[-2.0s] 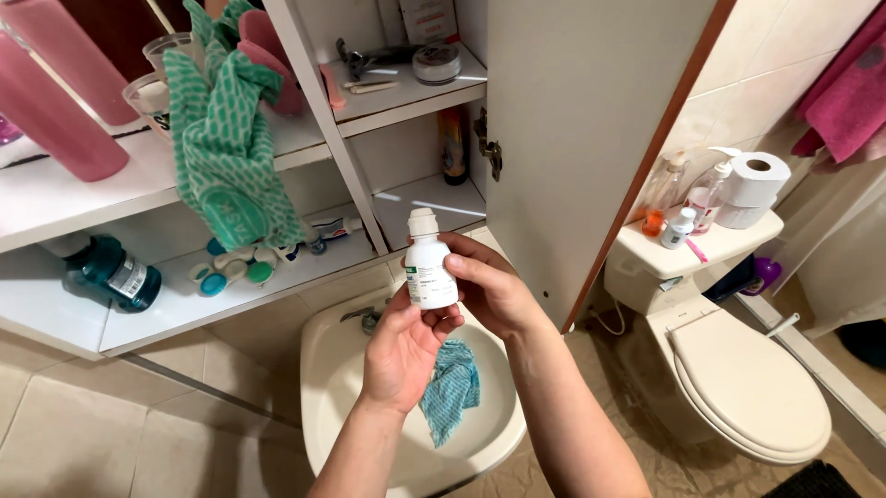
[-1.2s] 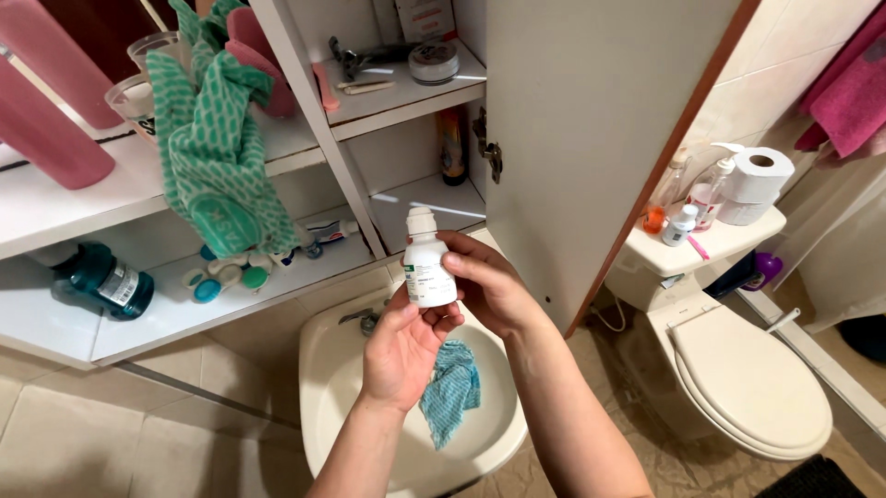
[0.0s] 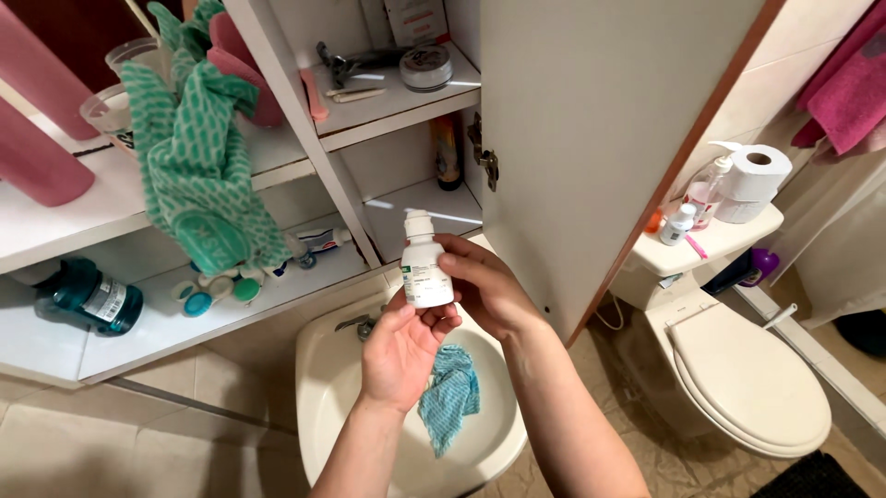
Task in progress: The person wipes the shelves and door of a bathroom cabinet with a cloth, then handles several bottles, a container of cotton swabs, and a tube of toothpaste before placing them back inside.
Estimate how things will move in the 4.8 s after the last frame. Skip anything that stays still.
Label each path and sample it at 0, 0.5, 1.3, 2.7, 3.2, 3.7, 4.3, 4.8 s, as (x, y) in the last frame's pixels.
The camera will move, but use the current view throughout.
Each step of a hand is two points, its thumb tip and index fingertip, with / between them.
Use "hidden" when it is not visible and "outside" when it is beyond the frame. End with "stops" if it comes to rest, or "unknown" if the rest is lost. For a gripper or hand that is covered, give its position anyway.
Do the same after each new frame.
white plastic bottle with white cap: (425, 266) (424, 281) (424, 275) (421, 210) stops
green and white contact lens case: (248, 284) (248, 284) (248, 284) (245, 285) (257, 309) (397, 311) (455, 294) (432, 311)
left hand: (407, 304)/(430, 278) (405, 321)/(430, 294) (403, 327)/(410, 303) (263, 282)/(234, 269) (277, 318)/(246, 302) (402, 322)/(374, 301) (390, 330)/(368, 308) (242, 297)/(209, 275)
right hand: (441, 266)/(418, 245) (441, 282)/(415, 257) (434, 280)/(431, 248) (419, 234)/(449, 191) (381, 296)/(375, 279) (397, 303)/(392, 277) (465, 260)/(418, 275) (434, 273)/(414, 302)

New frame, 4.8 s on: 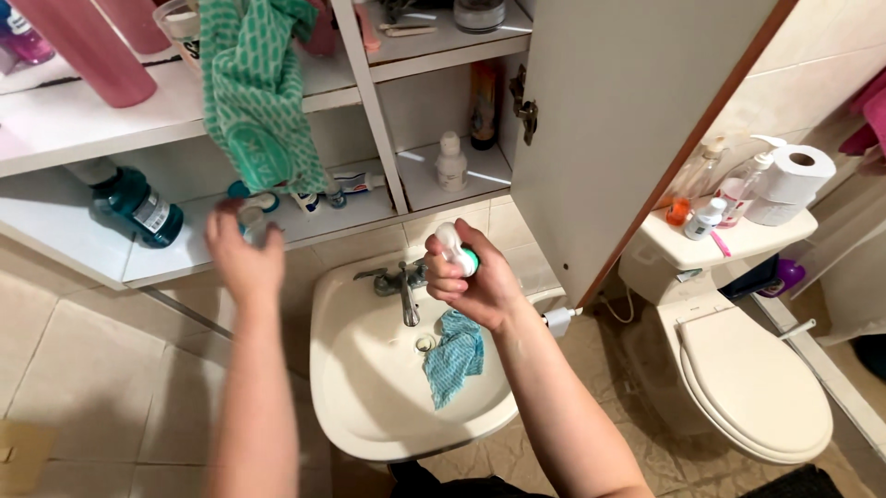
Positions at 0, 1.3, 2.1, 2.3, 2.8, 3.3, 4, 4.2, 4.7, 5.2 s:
green and white contact lens case: (458, 250) (399, 293) (435, 291) (436, 289) (440, 286) (440, 269) (460, 269) (454, 285) (466, 276) (463, 279)
bunch of blue and white contact lens cases: (255, 216) (272, 226) (447, 273) (454, 292) (456, 281) (461, 273) (484, 269) (472, 282) (477, 261) (471, 264)
teal and white contact lens case: (239, 190) (239, 190) (239, 190) (239, 190) (233, 201) (288, 222) (441, 262) (445, 264) (455, 266) (427, 275)
left hand: (274, 228)/(247, 202) (286, 232)/(276, 217) (435, 243)/(438, 216) (447, 241)/(442, 215) (245, 204)/(231, 186) (300, 232)/(277, 226) (445, 270)/(429, 247) (476, 292)/(480, 250) (437, 250)/(434, 233) (457, 262)/(435, 246)
right hand: (461, 222)/(439, 247) (395, 260)/(369, 268) (445, 247)/(425, 252) (444, 246)/(426, 254) (444, 250)/(426, 247) (446, 242)/(422, 243) (488, 233)/(456, 224) (480, 237)/(454, 230) (493, 237)/(462, 230) (484, 241)/(465, 222)

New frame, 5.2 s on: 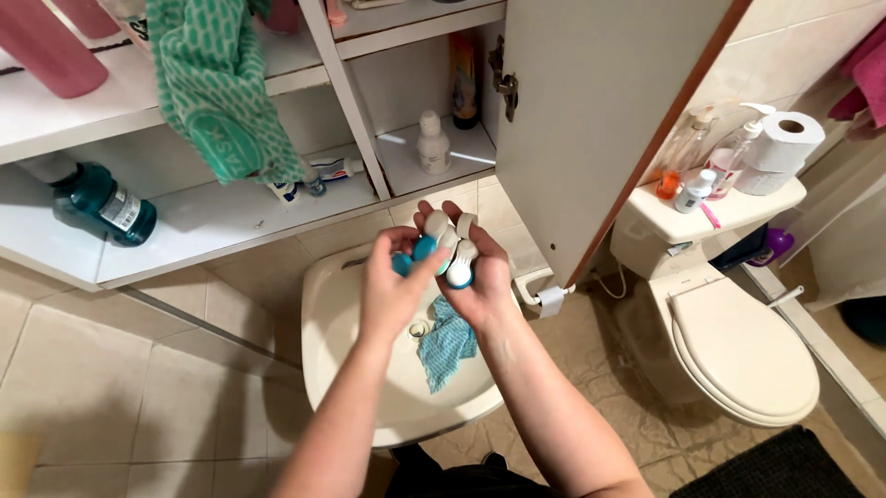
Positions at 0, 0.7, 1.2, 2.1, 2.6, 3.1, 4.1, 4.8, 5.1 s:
green and white contact lens case: (443, 264) (444, 247) (432, 235) (432, 233) (464, 246) (468, 287) (475, 290) (475, 272) (471, 267)
bunch of blue and white contact lens cases: (450, 249) (452, 265) (449, 263) (459, 260) (438, 265) (431, 268) (432, 257) (417, 258) (433, 270)
teal and white contact lens case: (403, 263) (439, 302) (436, 295) (419, 295) (404, 310) (401, 304) (395, 292) (404, 320) (425, 335)
left hand: (439, 247)/(416, 232) (449, 262)/(427, 257) (433, 256)/(417, 252) (418, 247)/(416, 236) (424, 261)/(427, 242) (445, 286)/(424, 269) (436, 273)/(425, 229) (414, 266)/(407, 254) (448, 281)/(445, 264)
right hand: (467, 224)/(446, 205) (466, 222)/(459, 202) (456, 218)/(446, 216) (470, 210)/(448, 217) (464, 221)/(461, 222) (441, 252)/(438, 232) (448, 249)/(446, 240) (477, 216)/(457, 225) (480, 212)/(466, 217)

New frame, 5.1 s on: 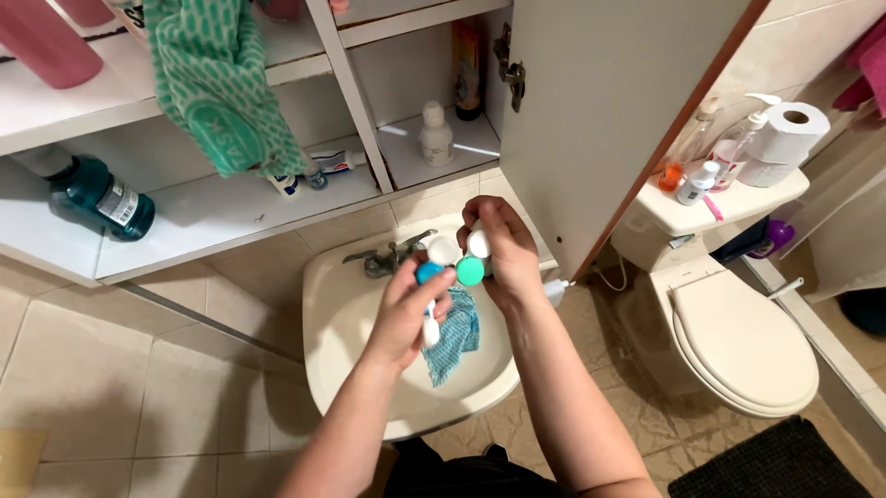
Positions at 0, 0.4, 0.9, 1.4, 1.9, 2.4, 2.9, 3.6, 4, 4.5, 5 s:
white plastic bottle with white cap: (435, 134) (435, 134) (435, 134) (435, 134) (435, 134) (435, 134) (435, 134) (448, 109) (462, 231) (467, 242) (462, 245)
green and white contact lens case: (475, 257) (471, 257) (438, 217) (422, 172) (416, 162) stops
bunch of blue and white contact lens cases: (436, 261) (442, 272) (417, 236) (402, 210) (444, 231) (452, 225) (469, 240) (481, 236) (473, 273) (453, 272) (448, 275)
teal and white contact lens case: (431, 325) (448, 328) (436, 293) (428, 265) (411, 219) hidden hidden hidden hidden hidden hidden
white dropper bottle with dark blue cap: (285, 184) (285, 184) (285, 184) (285, 184) (285, 184) (285, 184) (285, 184) (285, 184) (285, 184) (285, 184) (330, 203)
left hand: (452, 272)/(448, 256) (471, 273)/(458, 268) (438, 233)/(433, 235) (417, 207)/(421, 217) (388, 208)/(411, 202) (453, 235)/(442, 203) (385, 220)/(375, 199) (449, 125)/(448, 83) (470, 196)/(467, 179) (311, 190)/(279, 174) (348, 213)/(319, 198)
right hand: (484, 203)/(470, 208) (489, 203)/(463, 217) (453, 240)/(453, 238) (428, 189)/(430, 205) (472, 192)/(451, 190) (458, 208)/(438, 213) (476, 205)/(460, 213) (489, 205)/(478, 196) (473, 208)/(446, 219) (473, 224)/(429, 229) (469, 226)/(423, 232)

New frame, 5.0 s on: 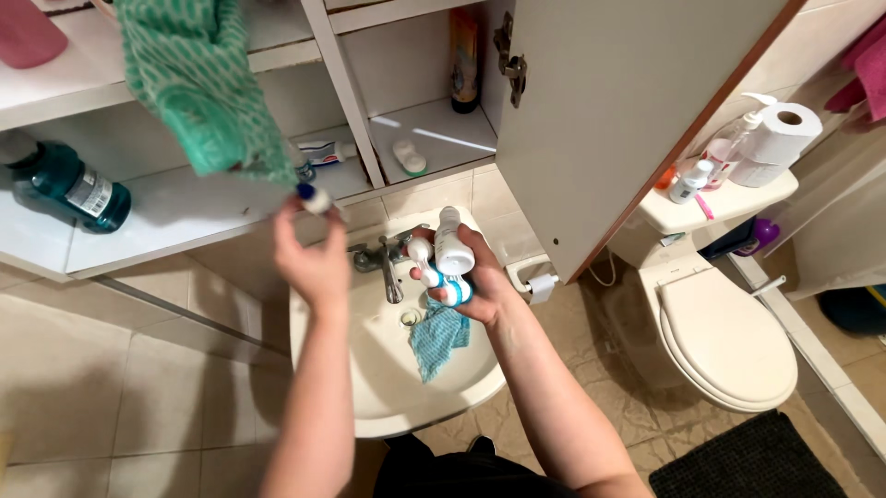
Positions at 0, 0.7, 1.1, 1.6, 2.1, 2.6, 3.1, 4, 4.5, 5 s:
white plastic bottle with white cap: (453, 243) (482, 249) (487, 254) (484, 257) (484, 259) (487, 253) (499, 244) (501, 235) (487, 237) (485, 241)
bunch of blue and white contact lens cases: (438, 274) (459, 285) (464, 292) (461, 295) (460, 297) (464, 292) (472, 277) (473, 264) (467, 270) (466, 273)
white dropper bottle with dark blue cap: (314, 199) (401, 223) (405, 225) (402, 231) (403, 226) (401, 227) (407, 226) (416, 245) (420, 259) (417, 263)
left hand: (334, 209)/(302, 193) (379, 215)/(404, 197) (377, 218)/(405, 183) (392, 231)/(412, 202) (384, 227)/(406, 198) (381, 219)/(403, 190) (390, 219)/(404, 186) (404, 228)/(414, 204) (388, 223)/(385, 219) (305, 167)/(278, 156)
right hand: (459, 225)/(412, 229) (500, 237)/(432, 236) (514, 243)/(435, 240) (510, 246)/(432, 244) (510, 248)/(431, 246) (514, 244)/(435, 240) (522, 234)/(443, 224) (519, 220)/(459, 215) (499, 218)/(441, 224) (497, 219)/(436, 225)

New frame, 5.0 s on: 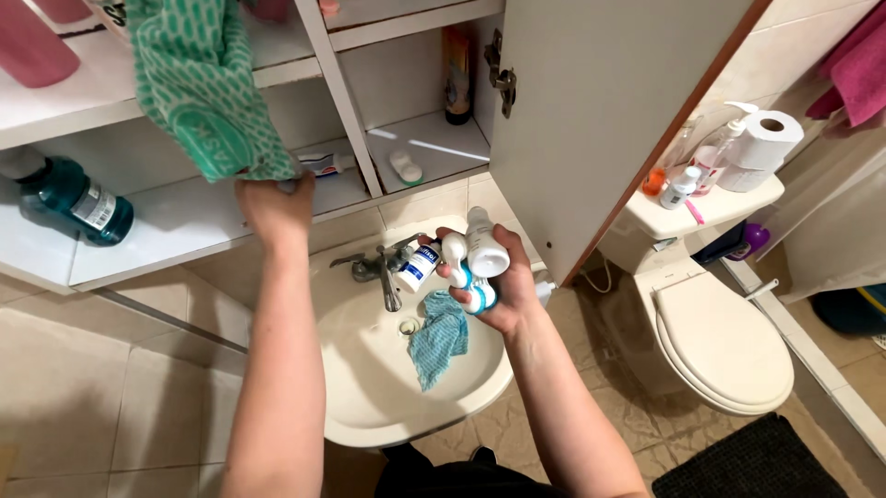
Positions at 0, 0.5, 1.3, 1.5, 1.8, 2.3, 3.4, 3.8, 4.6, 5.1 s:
white plastic bottle with white cap: (485, 245) (491, 243) (499, 254) (497, 250) (494, 254) (564, 321) outside outside (791, 239) (702, 245)
bunch of blue and white contact lens cases: (467, 277) (473, 274) (479, 285) (478, 279) (473, 284) (524, 350) outside outside (783, 247) (693, 254)
white dropper bottle with dark blue cap: (419, 267) (425, 265) (434, 276) (433, 272) (428, 276) (486, 314) outside outside (763, 240) hidden
small clear bottle of blue liquid: (292, 184) (383, 213) (451, 101) (452, 142) (452, 142) hidden hidden hidden hidden hidden
left hand: (307, 177)/(281, 167) (377, 221)/(385, 191) (452, 152)/(448, 108) (446, 177)/(443, 155) (409, 226)/(428, 219) (480, 283)/(517, 290) outside outside (755, 251)/(738, 251) (720, 262)/(704, 263)
right hand: (495, 223)/(437, 231) (505, 225)/(442, 230) (511, 233)/(449, 239) (509, 229)/(449, 236) (505, 233)/(443, 238) (593, 323)/(513, 293) outside outside (793, 224)/(774, 232) (705, 236)/(693, 242)

